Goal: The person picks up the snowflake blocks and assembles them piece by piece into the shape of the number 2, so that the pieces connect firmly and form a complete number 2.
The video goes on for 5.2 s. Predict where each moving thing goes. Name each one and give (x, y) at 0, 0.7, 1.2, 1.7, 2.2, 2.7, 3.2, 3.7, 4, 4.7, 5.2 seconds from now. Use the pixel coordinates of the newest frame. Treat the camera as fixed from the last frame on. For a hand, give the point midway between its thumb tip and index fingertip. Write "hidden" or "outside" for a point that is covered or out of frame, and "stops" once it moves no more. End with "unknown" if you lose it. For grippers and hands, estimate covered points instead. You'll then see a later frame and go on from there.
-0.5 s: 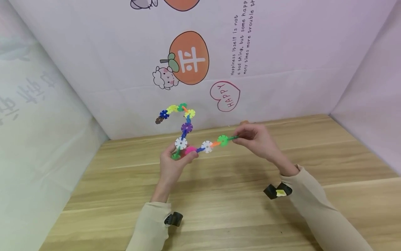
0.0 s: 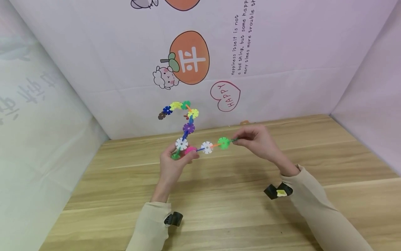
multicolored snowflake block chain: (189, 129) (194, 131) (197, 133) (190, 129) (188, 128) (194, 130) (193, 130) (198, 133) (199, 134) (203, 138) (206, 146)
orange snowflake block: (216, 146) (217, 147) (218, 147) (217, 145) (216, 142) (220, 147) (221, 146) (223, 146) (224, 146) (226, 151) (226, 154)
light green snowflake block: (224, 143) (225, 143) (226, 142) (225, 141) (224, 138) (230, 142) (230, 142) (232, 141) (233, 141) (235, 147) (235, 149)
dark green snowflake block: (234, 140) (235, 140) (236, 139) (234, 138) (233, 135) (239, 140) (239, 140) (241, 140) (242, 140) (244, 146) (245, 148)
left hand: (197, 147) (199, 150) (200, 152) (198, 149) (196, 149) (202, 152) (195, 147) (197, 144) (198, 145) (202, 150) (204, 152)
right hand: (237, 141) (239, 142) (238, 141) (237, 140) (232, 138) (229, 143) (230, 143) (231, 143) (232, 143) (234, 149) (234, 151)

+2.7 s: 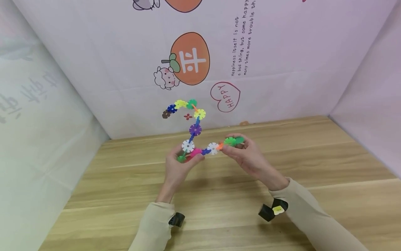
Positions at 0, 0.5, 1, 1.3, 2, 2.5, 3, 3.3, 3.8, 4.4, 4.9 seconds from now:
multicolored snowflake block chain: (195, 130) (194, 130) (199, 133) (200, 134) (203, 138) (207, 145) (204, 144) (205, 144) (205, 146) (209, 149) (217, 158)
orange snowflake block: (221, 146) (221, 146) (223, 146) (224, 146) (226, 151) (226, 153) (226, 154) (227, 155) (231, 158) (234, 165) (237, 178)
light green snowflake block: (230, 142) (230, 142) (232, 141) (233, 141) (235, 147) (235, 149) (235, 149) (236, 150) (240, 153) (243, 162) (246, 174)
dark green snowflake block: (239, 140) (239, 140) (241, 139) (242, 140) (244, 145) (245, 148) (244, 148) (246, 149) (249, 152) (253, 162) (256, 174)
left hand: (203, 151) (196, 147) (198, 144) (199, 144) (203, 150) (204, 152) (204, 153) (206, 154) (208, 152) (212, 154) (218, 162)
right hand: (229, 142) (230, 143) (231, 143) (232, 143) (234, 149) (234, 151) (235, 152) (236, 152) (238, 156) (243, 163) (244, 176)

